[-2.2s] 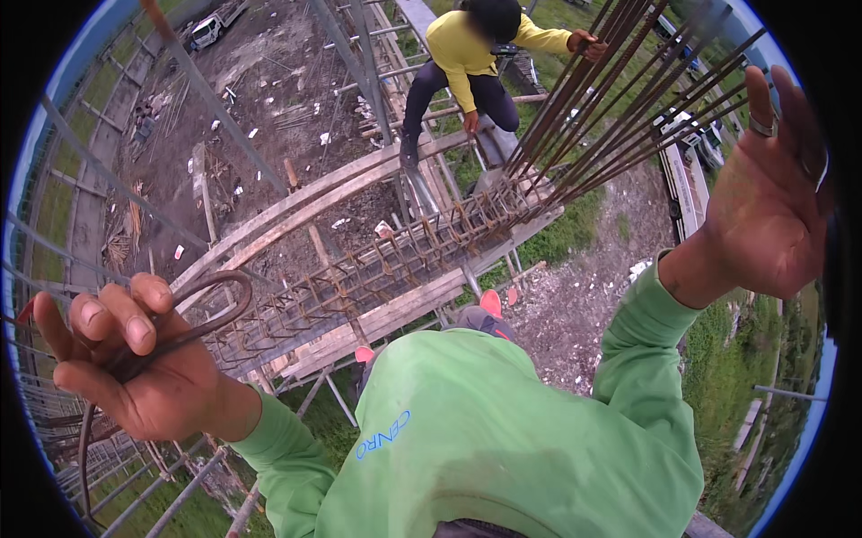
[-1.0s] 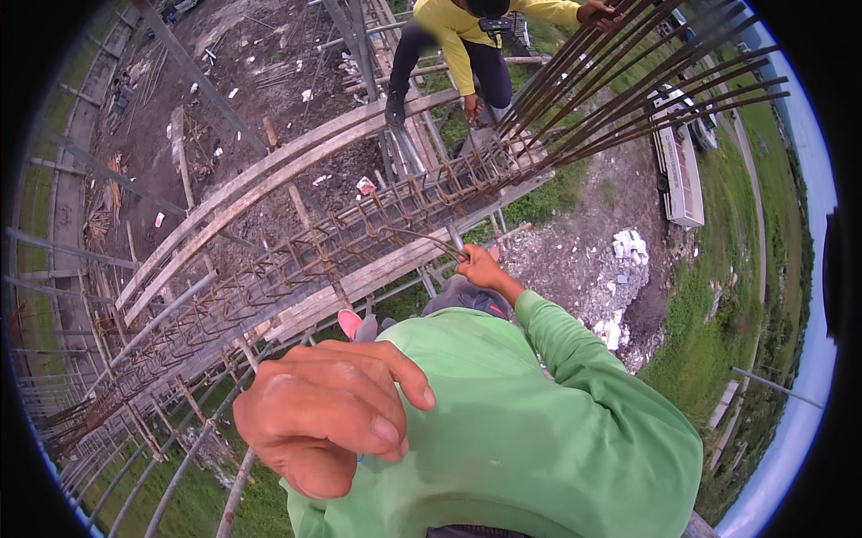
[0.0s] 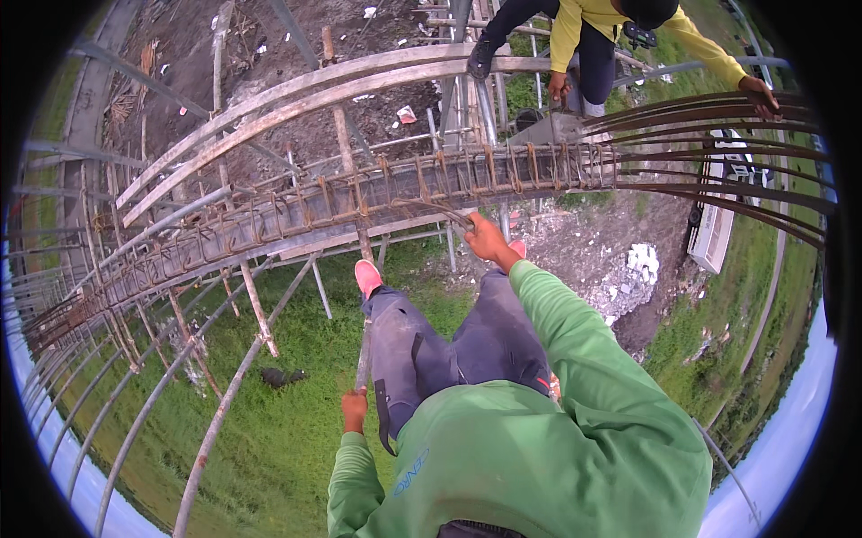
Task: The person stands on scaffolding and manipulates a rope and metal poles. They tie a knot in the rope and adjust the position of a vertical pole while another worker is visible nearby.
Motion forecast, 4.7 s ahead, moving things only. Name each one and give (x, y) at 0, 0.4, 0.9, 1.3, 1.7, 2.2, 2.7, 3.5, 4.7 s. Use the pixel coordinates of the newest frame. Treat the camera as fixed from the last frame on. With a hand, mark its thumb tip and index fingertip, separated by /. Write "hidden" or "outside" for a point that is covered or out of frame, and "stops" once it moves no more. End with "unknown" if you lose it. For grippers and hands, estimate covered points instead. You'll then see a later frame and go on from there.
bent rusty rebar hook: (442, 211) (402, 190) (394, 184) (403, 182) (435, 188) (409, 185) (407, 193) (389, 186) (401, 180)
left hand: (365, 387)/(359, 395) (369, 435)/(351, 434) (372, 454)/(357, 464) (373, 454)/(359, 463) (374, 454)/(361, 464) (358, 424)/(347, 430) (391, 158)/(388, 149) (378, 157)/(388, 155) (391, 168)/(391, 172)
right hand: (467, 235)/(468, 221) (429, 202)/(428, 189) (428, 194)/(424, 178) (433, 193)/(430, 178) (464, 207)/(463, 191) (426, 184)/(428, 182) (417, 201)/(417, 194) (419, 200)/(418, 195) (420, 191)/(420, 185)

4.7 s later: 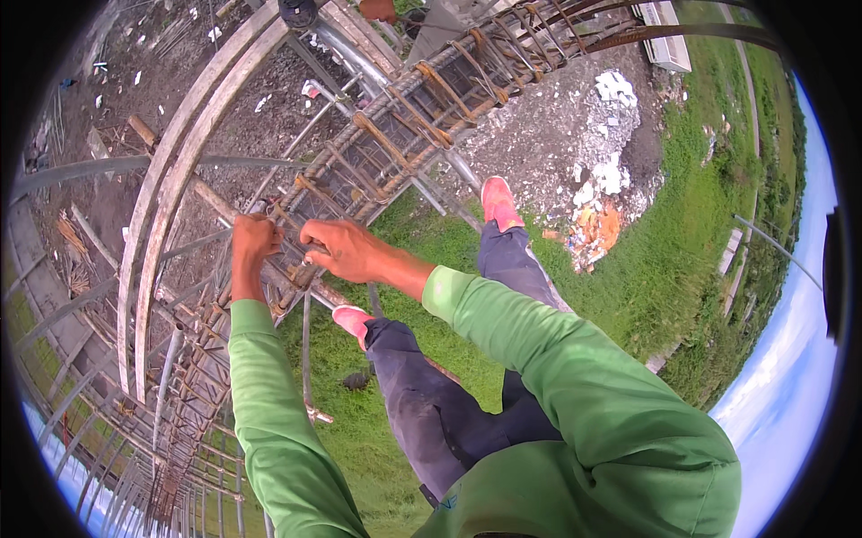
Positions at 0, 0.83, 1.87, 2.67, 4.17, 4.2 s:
left hand: (273, 224)/(276, 228) (264, 271)/(269, 262) (378, 400)/(385, 399) (480, 496)/(472, 504) (501, 482)/(501, 475) (501, 481)/(502, 474)
right hand: (310, 254)/(306, 241) (279, 233)/(276, 222) (623, 297)/(629, 301) (614, 294)/(612, 298) (156, 480)/(151, 468) (155, 482)/(150, 470)

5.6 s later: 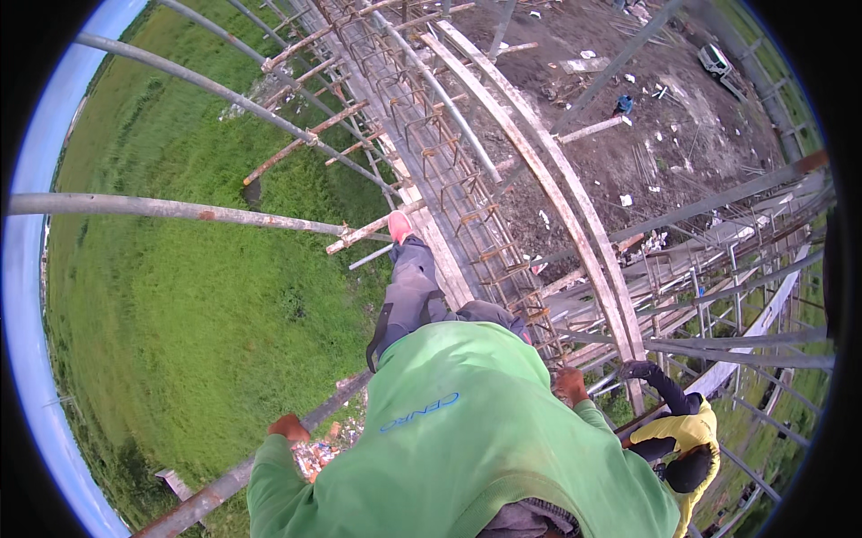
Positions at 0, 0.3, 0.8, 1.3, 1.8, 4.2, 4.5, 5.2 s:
left hand: (307, 443)/(297, 439) (311, 443)/(301, 438) (149, 289)/(149, 299) (103, 242)/(113, 245) (139, 211)/(151, 221) outside outside (439, 120)/(434, 119)
right hand: (557, 371)/(554, 374) (572, 266)/(568, 268) (467, 114)/(470, 115) (454, 78)/(455, 84) outside unknown

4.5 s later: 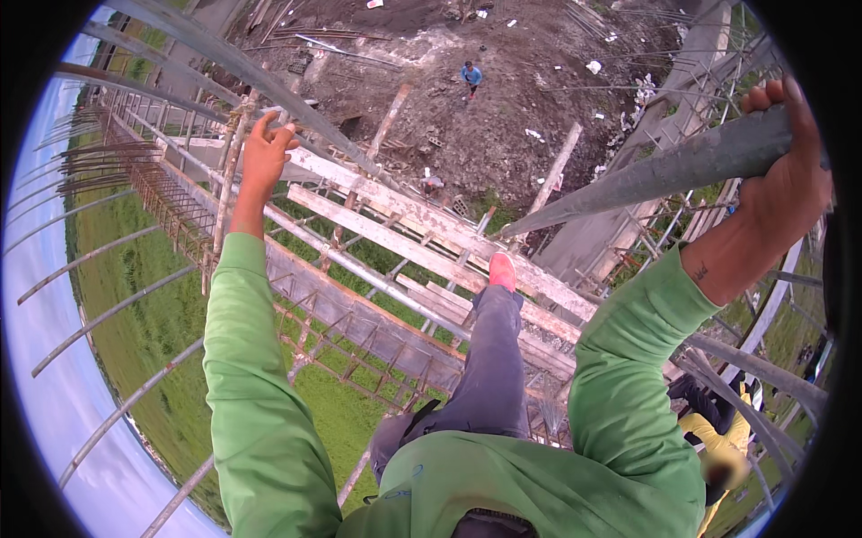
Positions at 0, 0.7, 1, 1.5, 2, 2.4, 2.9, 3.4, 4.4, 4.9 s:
left hand: (288, 130)/(273, 121) (397, 435)/(393, 436) (334, 345)/(337, 341) (280, 311)/(286, 309) (247, 289)/(255, 287) (182, 229)/(188, 226) (170, 213)/(176, 213) (148, 129)/(152, 133) (133, 25)/(133, 28) (131, 23)/(132, 24)

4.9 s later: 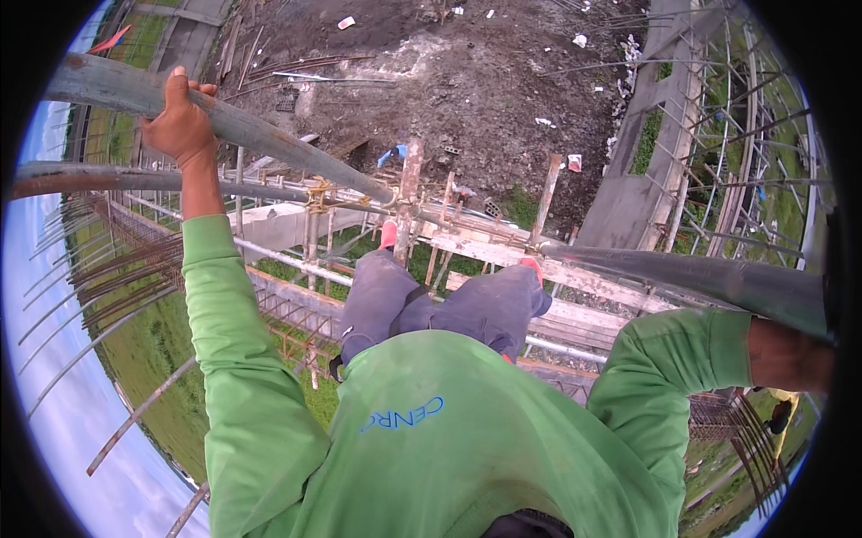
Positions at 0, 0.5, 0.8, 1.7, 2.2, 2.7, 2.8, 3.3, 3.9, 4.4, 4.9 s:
yellow twisted rope: (318, 198) (318, 198) (318, 198) (318, 198) (331, 190) (331, 191) (326, 191) (323, 210) (267, 245) (241, 258) (241, 216)
left hand: (180, 71)/(179, 75) (244, 56)/(226, 54) (343, 125)/(308, 97) (345, 196)/(343, 200) (333, 190)/(334, 195) (333, 200)/(337, 201) (336, 202)/(339, 202) (362, 235)/(362, 236) (311, 268)/(316, 269) (248, 250)/(246, 242) (271, 270)/(275, 256)

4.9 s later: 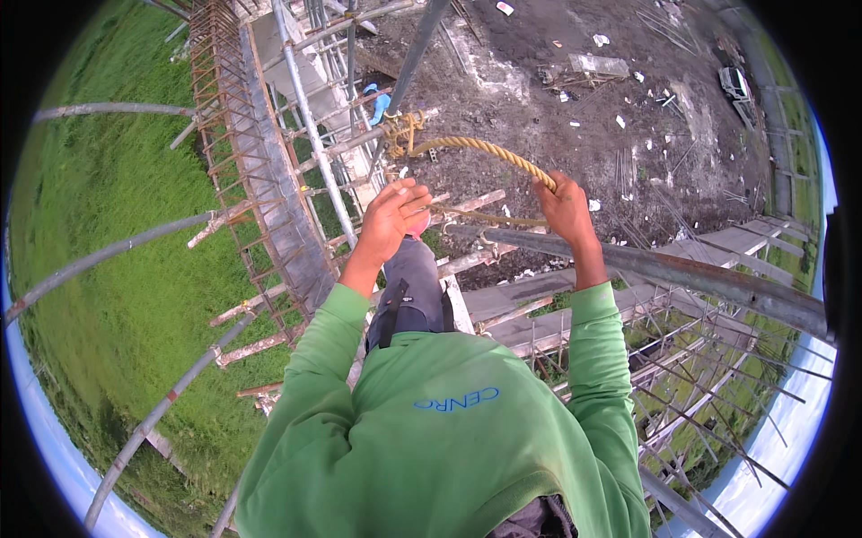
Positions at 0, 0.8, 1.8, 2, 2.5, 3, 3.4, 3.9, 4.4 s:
yellow twisted rope: (485, 148) (522, 87) (638, 193) outside (494, 114) (562, 171) (447, 198) (428, 189) (420, 182)
left hand: (403, 191)/(415, 182) (468, 220)/(452, 185) (491, 242)/(481, 226) (424, 183)/(424, 202) (509, 136)/(538, 130) (484, 258)/(475, 251) (458, 229)/(439, 235) (426, 227)/(412, 231) (405, 237)/(391, 242)
right hand: (538, 185)/(543, 190) (562, 129)/(542, 136) unknown

